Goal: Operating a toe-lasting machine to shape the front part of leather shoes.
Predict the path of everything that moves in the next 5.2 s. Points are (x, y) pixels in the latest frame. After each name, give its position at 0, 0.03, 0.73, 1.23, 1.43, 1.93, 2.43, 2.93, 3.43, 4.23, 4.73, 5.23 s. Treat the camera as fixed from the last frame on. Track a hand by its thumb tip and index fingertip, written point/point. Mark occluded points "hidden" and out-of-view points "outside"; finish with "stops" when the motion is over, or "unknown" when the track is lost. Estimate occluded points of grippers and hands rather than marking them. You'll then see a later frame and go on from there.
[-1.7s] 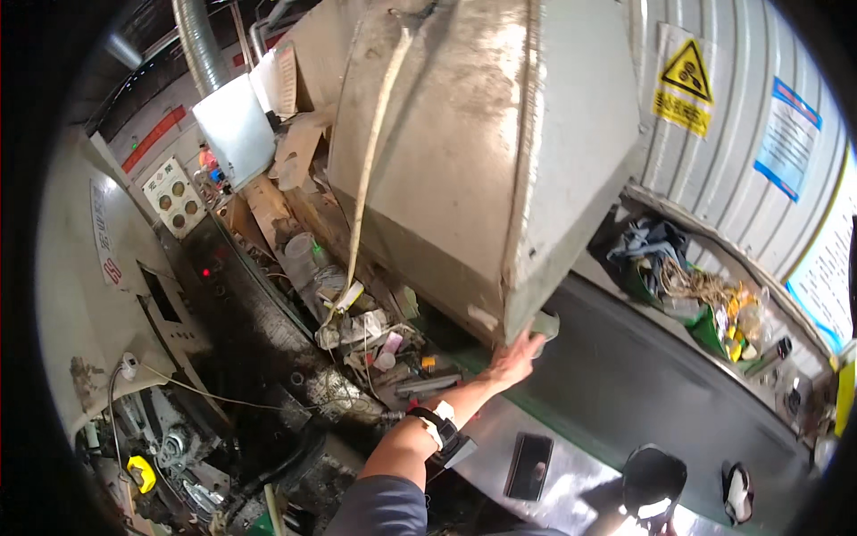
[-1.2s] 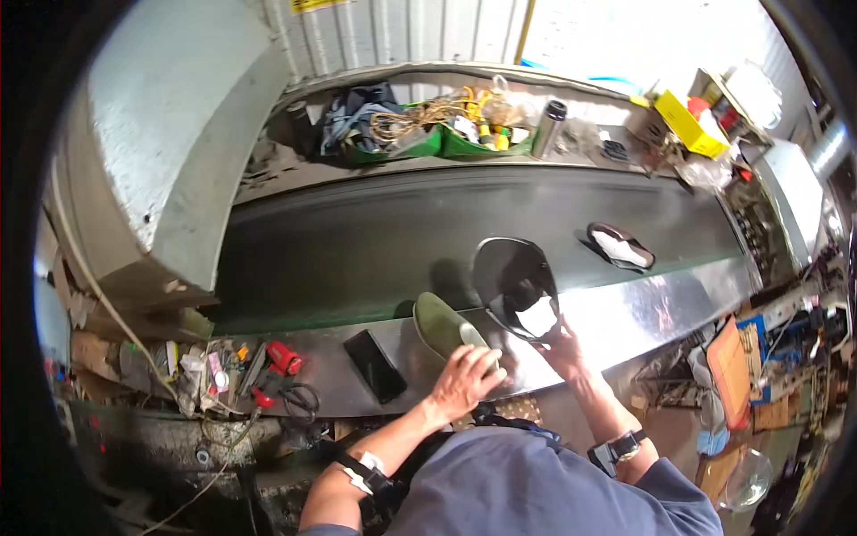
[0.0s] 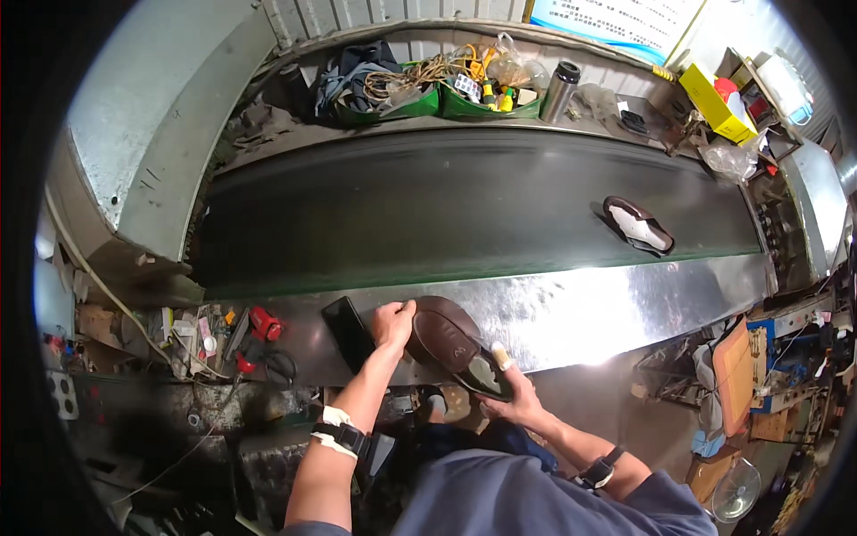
brown leather shoe upper: (451, 342) (452, 344) (440, 377) (348, 519) outside outside outside outside outside outside outside outside
green shoe last: (482, 371) (484, 374) (482, 410) (421, 524) outside outside outside outside outside outside outside outside
left hand: (411, 301)/(407, 314) (414, 302)/(408, 313) (400, 335)/(392, 343) (272, 517)/(280, 504) outside outside outside outside outside outside outside outside
right hand: (480, 399)/(493, 354) (482, 401)/(493, 356) (482, 376)/(488, 344) (358, 508)/(344, 494) outside outside outside outside outside/(237, 535) outside/(240, 524) outside (237, 532)/outside

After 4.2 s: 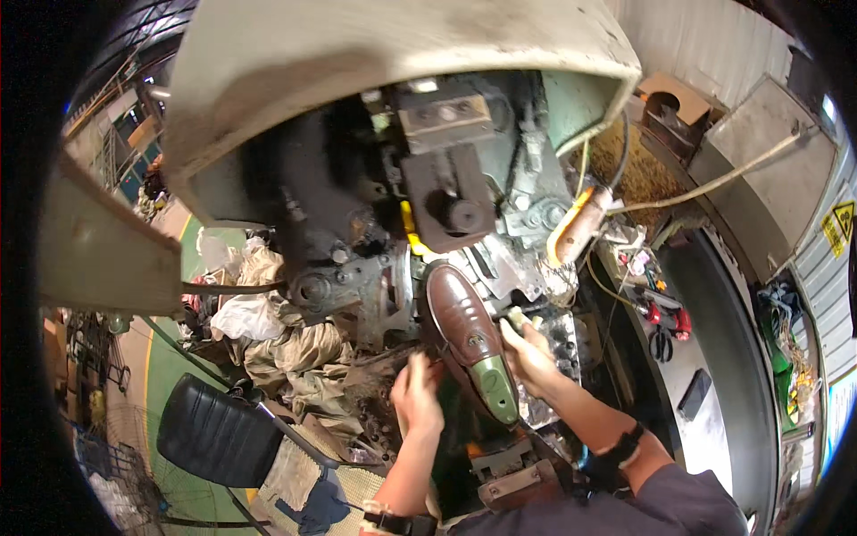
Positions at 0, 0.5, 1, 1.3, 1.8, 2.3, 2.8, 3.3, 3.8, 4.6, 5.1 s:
brown leather shoe upper: (465, 327) (453, 332) (459, 331) (460, 330) (464, 336) (519, 368) hidden hidden hidden hidden hidden
green shoe last: (493, 387) (485, 388) (494, 384) (491, 385) (492, 390) (532, 412) hidden hidden hidden hidden hidden
left hand: (409, 362)/(416, 357) (388, 434)/(384, 450) (437, 346)/(462, 334) (449, 335)/(468, 325) (434, 343)/(453, 330) (499, 380)/(440, 335) (504, 367)/(476, 328) outside outside outside outside
right hand: (507, 326)/(510, 315) (518, 323)/(493, 342) (513, 315)/(489, 333) (502, 324)/(477, 326) (497, 335)/(478, 331) (630, 479)/(628, 479) outside outside outside outside outside

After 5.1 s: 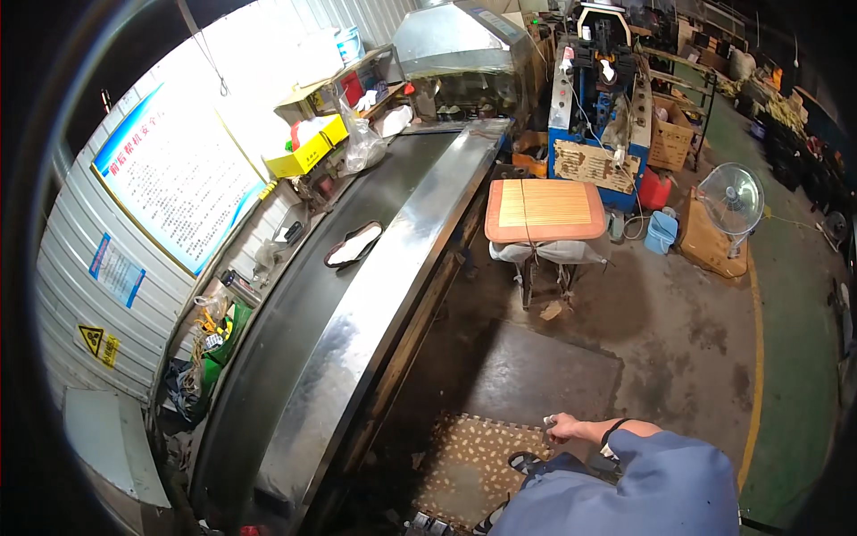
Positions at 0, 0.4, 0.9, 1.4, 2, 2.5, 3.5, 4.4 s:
brown leather shoe upper: hidden hidden hidden hidden (277, 494) (317, 307) (327, 281) (327, 281)
green shoe last: hidden hidden hidden hidden hidden (313, 313) (318, 288) (318, 288)
brown leather shoe upper: hidden hidden hidden (207, 500) (207, 500) (207, 500) (207, 500) (271, 442)
green shoe last: hidden hidden (209, 526) (209, 526) (209, 526) (209, 526) (209, 526) (231, 524)
left hand: (424, 473)/(415, 465) (396, 504)/(390, 496) outside outside outside outside (248, 496)/(243, 493) (242, 526)/(228, 533)
right hand: (547, 432)/(545, 425) (521, 437)/(511, 429) outside/(352, 530) outside (253, 459)/(247, 441) (312, 338)/(316, 313) (294, 445)/(286, 431) (270, 436)/(280, 423)

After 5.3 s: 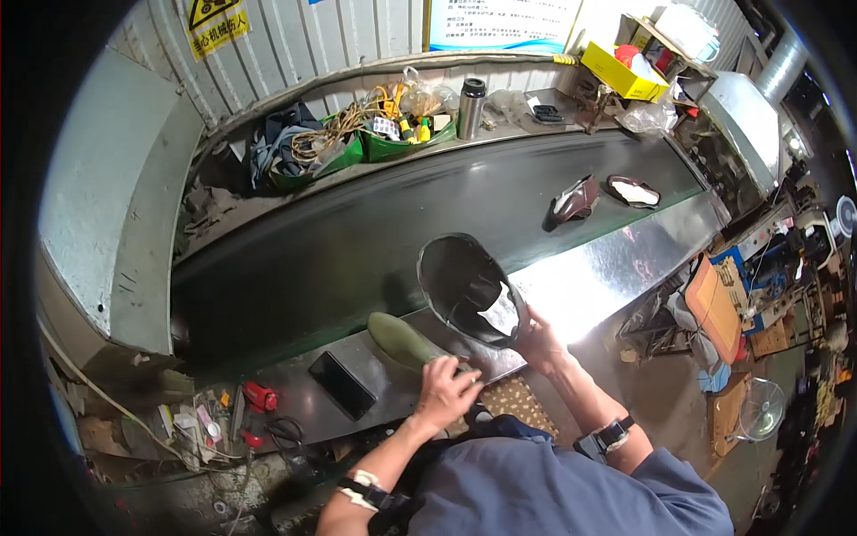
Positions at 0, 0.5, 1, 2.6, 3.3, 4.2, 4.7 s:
brown leather shoe upper: (471, 288) (425, 343) (442, 363) outside outside outside outside
green shoe last: (404, 343) (453, 368) (481, 382) outside outside stops
left hand: (465, 381)/(471, 370) (376, 315)/(374, 318) (396, 335)/(390, 344) outside outside outside outside
right hand: (524, 308)/(512, 311) (470, 402)/(465, 383) (486, 396)/(477, 357) outside outside outside outside

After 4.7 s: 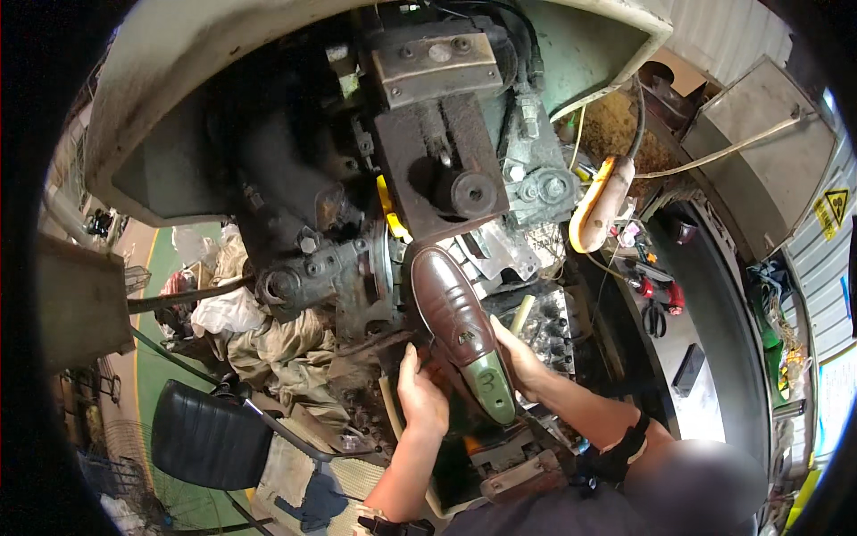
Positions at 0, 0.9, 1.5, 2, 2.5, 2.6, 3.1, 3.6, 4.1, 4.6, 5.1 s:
brown leather shoe upper: (455, 315) (449, 303) (456, 301) (444, 302) (444, 302) (439, 309) (434, 316) (434, 318) (450, 318) (451, 321) (458, 319)
green shoe last: (489, 386) (487, 378) (490, 377) (484, 375) (484, 375) (480, 369) (471, 363) (465, 365) (481, 366) (470, 365) (479, 369)
left hand: (411, 345)/(433, 335) (418, 333)/(449, 317) (432, 358)/(433, 348) (398, 455)/(398, 453) (450, 386)/(410, 357) (485, 371)/(418, 339) (494, 364)/(418, 339) (488, 365)/(418, 340) (494, 368)/(454, 332) (497, 370)/(473, 324) (474, 385)/(433, 347)
right hand: (490, 322)/(468, 321) (493, 315)/(463, 317) (501, 323)/(490, 318) (576, 344)/(574, 328) (530, 374)/(531, 351) (530, 373)/(532, 350) (525, 365)/(525, 350) (525, 363)/(525, 360) (524, 363)/(524, 358) (528, 360)/(528, 356) (533, 351)/(533, 339)

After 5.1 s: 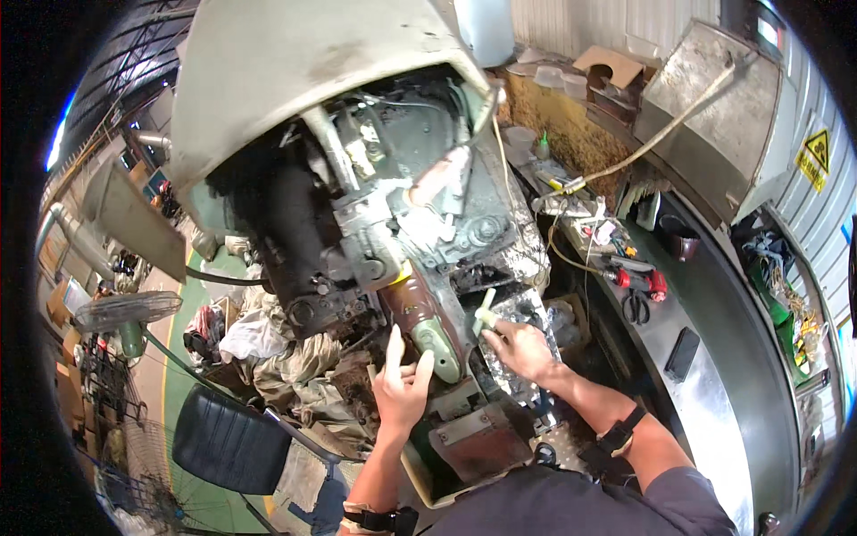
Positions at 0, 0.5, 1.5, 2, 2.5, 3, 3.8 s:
brown leather shoe upper: (414, 306) (419, 310) (667, 405) (748, 471) (750, 524) stops
green shoe last: (435, 347) (445, 342) (673, 452) hidden hidden hidden hidden
brown leather shoe upper: (680, 240) (680, 240) (680, 240) (680, 240) (680, 240) (696, 308) (700, 426)
left hand: (430, 359)/(397, 330) (412, 374)/(403, 355) (655, 353)/(648, 353) (678, 384)/(671, 382) (675, 286)/(679, 278) (720, 291)/(717, 292) (713, 283)/(722, 282)
right hand: (489, 335)/(492, 327) (430, 372)/(453, 299) (655, 481)/(697, 432) (754, 498)/(750, 477) (709, 511)/(711, 507) (735, 385)/(722, 392) (733, 445)/(727, 441)

